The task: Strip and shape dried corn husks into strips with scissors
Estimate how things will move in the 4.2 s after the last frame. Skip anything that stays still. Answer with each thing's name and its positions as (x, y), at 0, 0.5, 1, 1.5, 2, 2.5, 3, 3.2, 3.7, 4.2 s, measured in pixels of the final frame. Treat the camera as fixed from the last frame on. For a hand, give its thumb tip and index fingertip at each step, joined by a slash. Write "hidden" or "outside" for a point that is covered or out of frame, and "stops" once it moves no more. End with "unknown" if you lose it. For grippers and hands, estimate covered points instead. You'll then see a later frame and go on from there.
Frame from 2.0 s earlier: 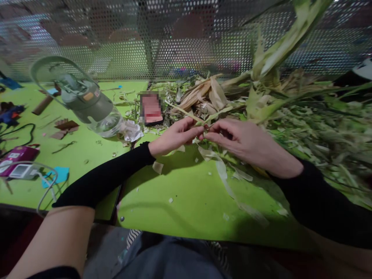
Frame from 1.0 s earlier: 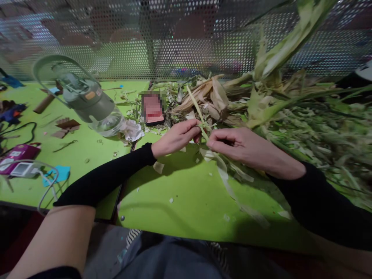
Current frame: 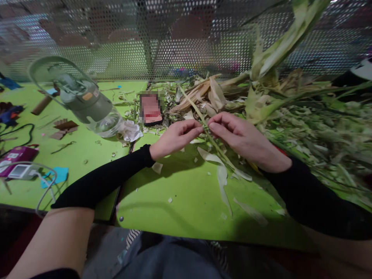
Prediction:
knotted pale green corn husk strips: (206, 128) (203, 130) (204, 130) (204, 131) (205, 130) (205, 130) (204, 128) (205, 129) (209, 131) (214, 136)
left hand: (210, 127)/(198, 137) (202, 130)/(195, 140) (212, 132)/(196, 140) (203, 136)/(195, 141) (204, 134)/(200, 135) (203, 135)/(199, 135) (205, 133)/(201, 134) (204, 137)/(203, 130) (211, 141)/(206, 136) (224, 146)/(214, 145)
right hand: (205, 125)/(207, 130) (203, 130)/(207, 133) (205, 133)/(208, 133) (200, 126)/(200, 129) (197, 123)/(205, 126) (202, 120)/(207, 124) (198, 124)/(206, 128) (201, 123)/(208, 126) (208, 119)/(209, 121) (206, 116)/(209, 123)

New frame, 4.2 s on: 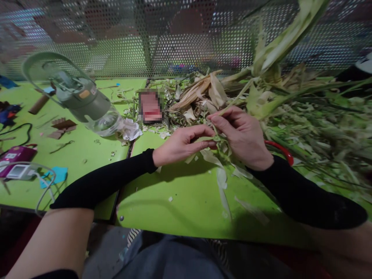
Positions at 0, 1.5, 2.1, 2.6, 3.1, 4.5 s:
knotted pale green corn husk strips: (215, 134) (202, 128) (203, 130) (201, 129) (202, 131) (196, 124)
left hand: (225, 144)/(215, 143) (207, 128)/(199, 128) (207, 129)/(200, 129) (205, 135)/(203, 138) (206, 138)/(203, 142) (196, 119)/(196, 122)
right hand: (207, 113)/(210, 121) (198, 126)/(200, 124) (201, 126)/(203, 124) (197, 126)/(200, 127) (197, 127)/(202, 131) (191, 136)/(206, 147)

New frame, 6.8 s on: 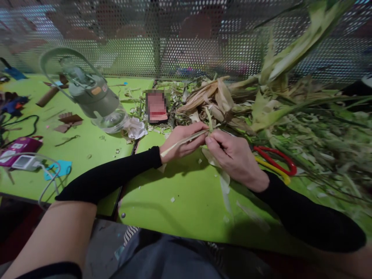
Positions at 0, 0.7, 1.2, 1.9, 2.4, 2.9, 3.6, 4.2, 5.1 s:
knotted pale green corn husk strips: (210, 131) (211, 132) (210, 128) (210, 131) (209, 134) (208, 126) (207, 123) (216, 130) (215, 208)
left hand: (209, 134)/(208, 137) (214, 136)/(212, 137) (211, 127)/(209, 127) (222, 134)/(208, 132) (211, 138)/(209, 137) (207, 127)/(207, 124) (201, 122)/(208, 120) (210, 139)/(210, 134) (215, 209)/(210, 200)
right hand: (205, 137)/(218, 151) (209, 124)/(212, 135) (206, 126)/(211, 128) (209, 130)/(213, 133) (207, 130)/(206, 137) (205, 129)/(209, 134) (209, 123)/(213, 135) (217, 118)/(213, 131) (215, 207)/(214, 198)

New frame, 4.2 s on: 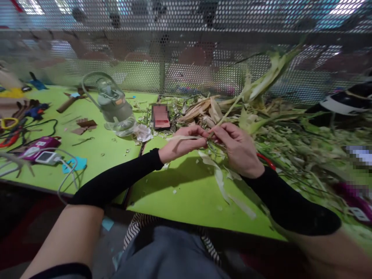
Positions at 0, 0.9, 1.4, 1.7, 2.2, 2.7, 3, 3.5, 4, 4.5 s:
knotted pale green corn husk strips: (209, 134) (209, 186) (221, 208) (220, 200) (216, 174) (211, 159) (203, 155) (203, 154) stops
left hand: (205, 142)/(205, 138) (209, 189)/(206, 182) (242, 221)/(209, 197) (242, 219)/(219, 198) (219, 169)/(210, 176) (213, 163)/(208, 158) (203, 157)/(201, 154) (200, 155)/(200, 152) stops
right hand: (209, 125)/(207, 135) (208, 178)/(209, 180) (208, 223)/(218, 204) (233, 213)/(225, 202) (220, 180)/(215, 179) (209, 148)/(208, 154) (207, 144)/(205, 150) (206, 145)/(205, 150) (207, 148)/(205, 150) (204, 147)/(204, 150)

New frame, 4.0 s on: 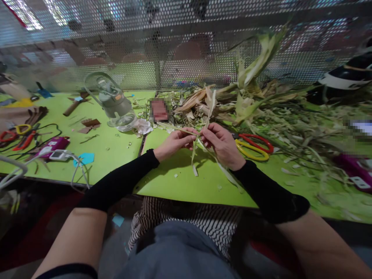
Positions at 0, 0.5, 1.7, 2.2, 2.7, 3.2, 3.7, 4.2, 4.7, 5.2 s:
left hand: (198, 137)/(198, 135) (200, 137)/(199, 136) (205, 142)/(201, 138) (202, 136)/(199, 136) (199, 132)/(197, 133) (198, 134)/(198, 136) (200, 135)/(199, 137) (202, 136)/(201, 138) (198, 133)/(196, 133) (200, 131)/(193, 131)
right hand: (203, 129)/(203, 134) (200, 129)/(202, 134) (203, 129)/(206, 134) (200, 129)/(204, 134) (196, 128)/(201, 133) (200, 130)/(201, 134) (199, 133)/(202, 136) (200, 129)/(205, 135) (196, 136)/(200, 143) (199, 136)/(199, 139)

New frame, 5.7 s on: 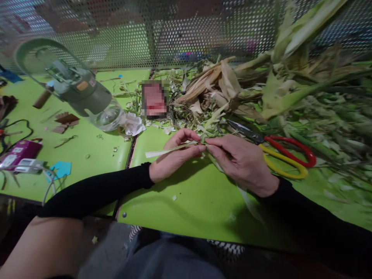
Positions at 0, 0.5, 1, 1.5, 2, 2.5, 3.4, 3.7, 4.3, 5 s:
knotted pale green corn husk strips: (203, 144) (205, 144) (206, 145) (212, 146) (210, 145) (209, 146) (204, 141) (205, 144) (208, 148) (203, 148)
left hand: (211, 145)/(196, 140) (213, 150)/(202, 141) (209, 147)/(204, 147) (209, 147)/(206, 149) (212, 145)/(205, 146) (216, 154)/(208, 142) (209, 138)/(203, 143) (213, 148)/(204, 144) (215, 152)/(208, 151) (212, 149)/(205, 145)
right hand: (206, 146)/(202, 151) (203, 140)/(207, 145) (201, 145)/(206, 146) (211, 137)/(215, 140) (209, 136)/(212, 142) (204, 139)/(209, 147) (201, 151)/(208, 141) (204, 144)/(210, 142) (204, 144)/(213, 151) (202, 150)/(208, 157)

